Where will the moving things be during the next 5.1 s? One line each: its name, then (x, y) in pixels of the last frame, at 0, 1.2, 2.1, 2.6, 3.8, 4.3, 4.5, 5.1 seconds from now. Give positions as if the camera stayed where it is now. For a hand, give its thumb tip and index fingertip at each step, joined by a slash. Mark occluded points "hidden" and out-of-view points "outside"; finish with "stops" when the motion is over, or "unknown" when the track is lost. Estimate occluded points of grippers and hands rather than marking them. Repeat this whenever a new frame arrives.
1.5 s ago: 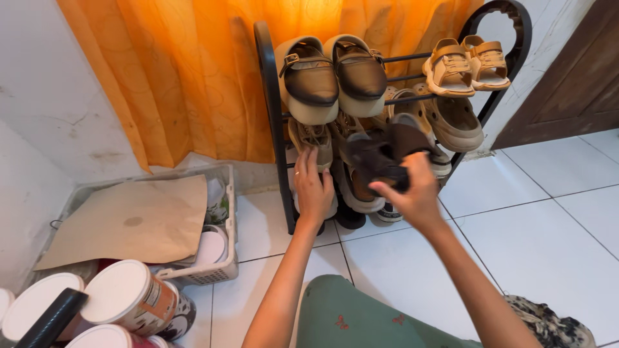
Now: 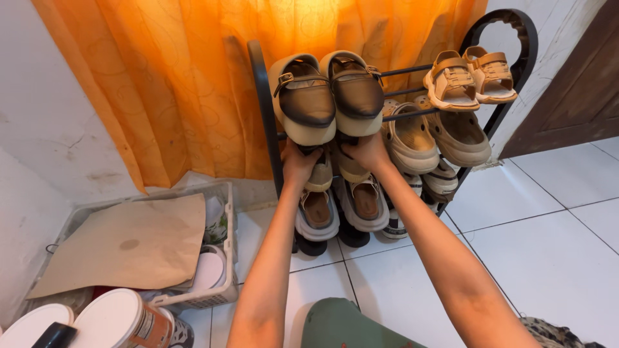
black sock: (347, 142) (342, 155) (349, 138) stops
small tan child's sandal: (452, 82) (452, 82) (449, 83) (415, 81) stops
small tan child's sandal: (491, 75) (491, 75) (485, 78) (457, 76) (471, 83) stops
black and cream patterned cloth: (553, 334) (553, 334) (553, 334) (553, 334) (553, 334) outside outside (455, 243)
left hand: (321, 148)/(301, 131) (300, 160)/(283, 141) (459, 116)/(459, 104) (428, 110)/(431, 104) (310, 230)/(310, 232) (404, 284)/(391, 274) (428, 320)/(417, 301) (406, 282)/(386, 264)
right hand: (340, 146)/(347, 122) (345, 145)/(349, 132) (494, 95)/(478, 101) (470, 93)/(459, 97) (376, 215)/(382, 215) (509, 326)/(540, 316) outside/(524, 331) (412, 236)/(435, 237)

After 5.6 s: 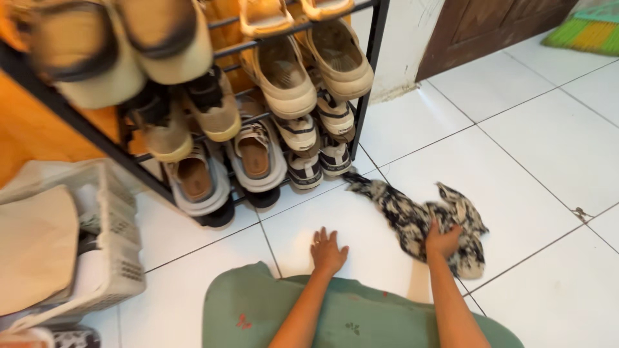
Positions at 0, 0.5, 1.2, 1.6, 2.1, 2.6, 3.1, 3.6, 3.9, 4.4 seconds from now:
black and cream patterned cloth: (428, 224) (426, 332) (475, 283) (496, 304) (389, 232) (403, 249) (414, 264) (389, 287) (411, 154) outside
left hand: (347, 250)/(334, 233) (387, 264)/(361, 226) (338, 142)/(342, 130) (314, 190)/(331, 180) (330, 236)/(302, 225) (340, 222)/(342, 218) (292, 165)/(288, 150) (410, 141)/(413, 146) (441, 80)/(442, 24) outside
right hand: (433, 215)/(454, 220) (473, 207)/(460, 205) outside outside (493, 242)/(489, 260) (435, 242)/(422, 250) (561, 192)/(561, 179) (398, 187)/(399, 180) (390, 176)/(412, 138) outside

